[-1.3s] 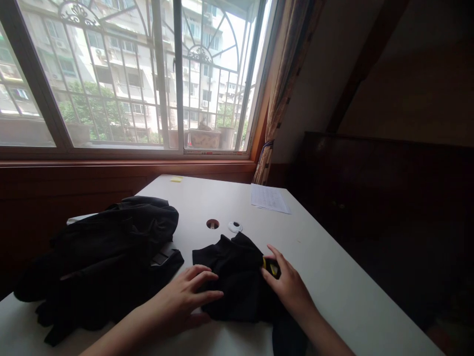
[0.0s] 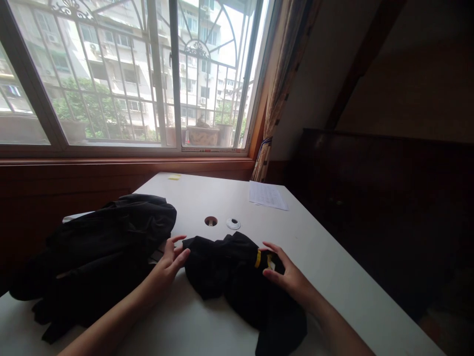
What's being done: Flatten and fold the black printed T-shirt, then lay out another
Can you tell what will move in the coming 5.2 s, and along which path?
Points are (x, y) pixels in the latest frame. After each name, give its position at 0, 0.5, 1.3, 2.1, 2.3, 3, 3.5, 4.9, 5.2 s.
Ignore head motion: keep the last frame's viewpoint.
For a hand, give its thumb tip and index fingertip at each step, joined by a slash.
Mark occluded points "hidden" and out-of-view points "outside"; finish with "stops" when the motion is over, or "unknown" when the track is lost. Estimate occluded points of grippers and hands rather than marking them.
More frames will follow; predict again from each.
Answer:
black T-shirt with yellow and white print: (244, 282) (231, 310) (253, 291) (252, 284) (246, 282) (260, 306) (248, 305) (240, 304) (246, 305)
left hand: (187, 249)/(187, 238) (199, 279)/(205, 248) (205, 325)/(226, 292) (194, 272)/(201, 274) (184, 257)/(188, 255) (178, 244)/(177, 246) (145, 224)/(145, 224) (188, 270)/(191, 255) (187, 270)/(191, 256)
right hand: (266, 269)/(264, 244) (252, 305)/(240, 279) unknown

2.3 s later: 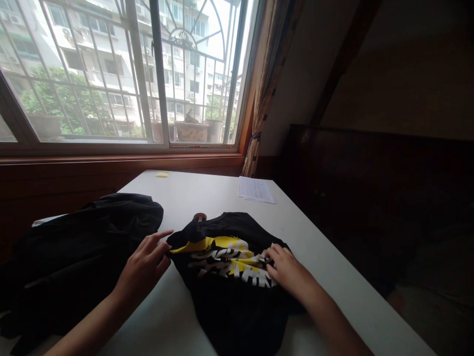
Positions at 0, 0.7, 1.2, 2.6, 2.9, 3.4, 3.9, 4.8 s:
black T-shirt with yellow and white print: (233, 275) (246, 296) (234, 297) (228, 296) (233, 296) (228, 298) (227, 295) (238, 292)
left hand: (170, 255)/(174, 253) (163, 243)/(162, 244) (125, 224)/(125, 224) (175, 268)/(179, 252) (175, 268)/(179, 253) (175, 268)/(179, 253) (175, 268)/(180, 252) (167, 255)/(176, 243)
right hand: (270, 265)/(263, 260) (278, 261)/(275, 265) (276, 263)/(281, 268) (260, 278)/(257, 268) (269, 254)/(273, 256) (263, 268)/(261, 272) (259, 282)/(261, 276) (302, 253)/(303, 245)

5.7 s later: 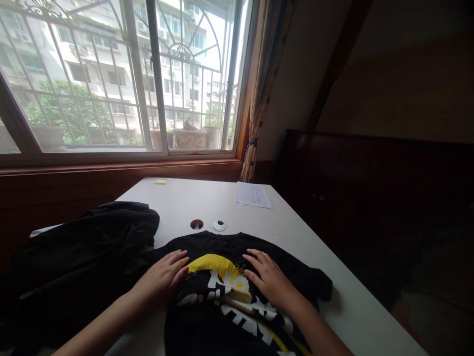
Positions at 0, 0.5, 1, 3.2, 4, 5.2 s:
black T-shirt with yellow and white print: (231, 297) (232, 286) (230, 287) (229, 307) (236, 309) (241, 296)
left hand: (187, 269)/(191, 259) (194, 246)/(195, 233) (194, 250)/(202, 242) unknown
right hand: (246, 271)/(243, 256) (241, 252)/(240, 238) (245, 248)/(241, 235) outside/(285, 349) (305, 318)/(297, 304) (277, 243)/(277, 233)

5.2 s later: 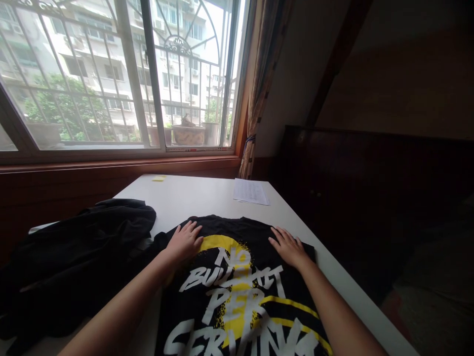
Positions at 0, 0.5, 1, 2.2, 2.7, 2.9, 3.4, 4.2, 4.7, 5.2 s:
black T-shirt with yellow and white print: (236, 289) (239, 286) (242, 287) (235, 291) (231, 289) (230, 286) (225, 276) (227, 277) (226, 279) (225, 280)
pile of dark clothes: (77, 263) (72, 262) (63, 259) (77, 257) stops
left hand: (202, 238)/(202, 227) (153, 243)/(158, 239) (144, 252)/(138, 258) (164, 230)/(169, 226) (193, 228)/(190, 224) (190, 225)/(188, 222) (184, 213)/(190, 210) (201, 231)/(204, 219) (160, 237)/(158, 222) unknown
right hand: (271, 239)/(272, 229) (276, 237)/(275, 227) (289, 245)/(286, 235) unknown

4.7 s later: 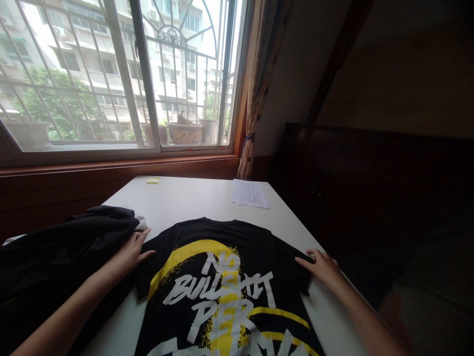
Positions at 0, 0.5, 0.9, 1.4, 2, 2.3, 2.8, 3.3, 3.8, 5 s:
right hand: (297, 255)/(304, 251) (308, 255)/(309, 251) (305, 254)/(305, 243) (264, 254)/(267, 242) (281, 242)/(282, 240) (287, 241)/(289, 245) (258, 236)/(258, 231) (244, 235)/(248, 225) (244, 233)/(248, 223) (220, 230)/(227, 219)

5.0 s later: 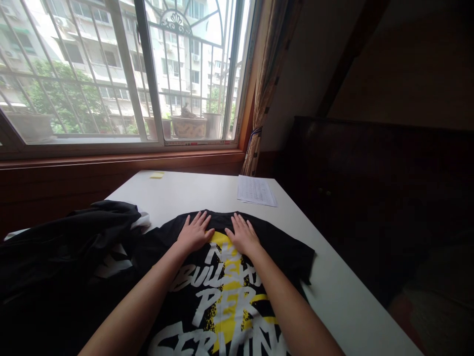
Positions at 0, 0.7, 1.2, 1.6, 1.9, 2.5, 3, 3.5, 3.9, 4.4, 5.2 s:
left hand: (214, 230)/(211, 216) (210, 225)/(204, 213) (209, 225)/(208, 213) (222, 237)/(221, 223) (213, 229)/(211, 216) (208, 226)/(204, 213) (198, 225)/(196, 213) (197, 225)/(196, 213) unknown

